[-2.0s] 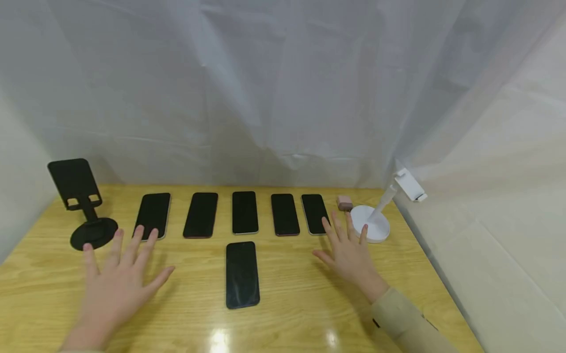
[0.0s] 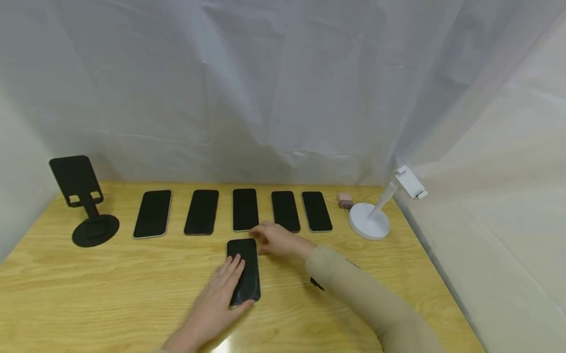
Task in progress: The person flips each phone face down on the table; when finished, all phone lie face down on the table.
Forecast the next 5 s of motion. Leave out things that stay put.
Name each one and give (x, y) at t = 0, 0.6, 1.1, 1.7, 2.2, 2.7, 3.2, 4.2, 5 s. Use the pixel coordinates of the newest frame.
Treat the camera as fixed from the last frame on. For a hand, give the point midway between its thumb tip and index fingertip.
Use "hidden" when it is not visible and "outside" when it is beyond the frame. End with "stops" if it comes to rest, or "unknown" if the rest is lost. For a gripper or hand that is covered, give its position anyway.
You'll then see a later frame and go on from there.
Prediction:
blue phone: (243, 272) (243, 270) (246, 271) (244, 268) (243, 267) (239, 267) (237, 266) (227, 271) (226, 273)
left hand: (245, 276) (245, 278) (245, 278) (246, 277) (241, 274) (236, 276) (239, 281) (221, 280) (215, 283)
right hand: (247, 240) (245, 244) (249, 244) (247, 240) (241, 237) (234, 237) (230, 236) (221, 240) (218, 243)

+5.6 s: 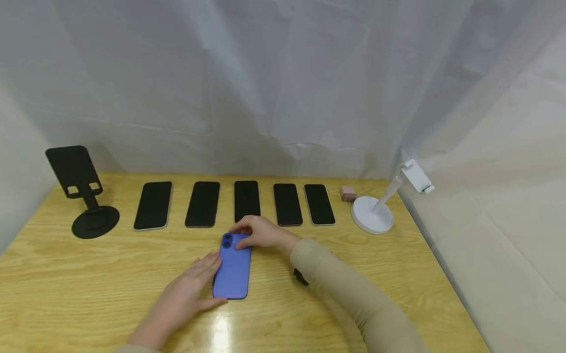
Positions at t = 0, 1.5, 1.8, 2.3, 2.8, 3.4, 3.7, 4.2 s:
left hand: (221, 275) (227, 243) (231, 219) (237, 210) (238, 215) stops
right hand: (227, 238) (244, 211) (248, 197) (248, 186) (248, 191) stops

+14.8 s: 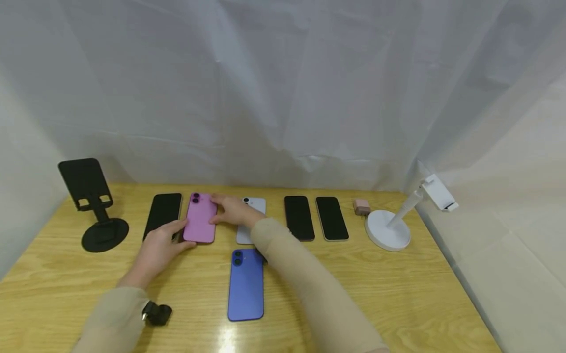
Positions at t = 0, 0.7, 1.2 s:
left hand: (187, 228) (194, 230) (210, 222)
right hand: (204, 208) (214, 209) (247, 203)

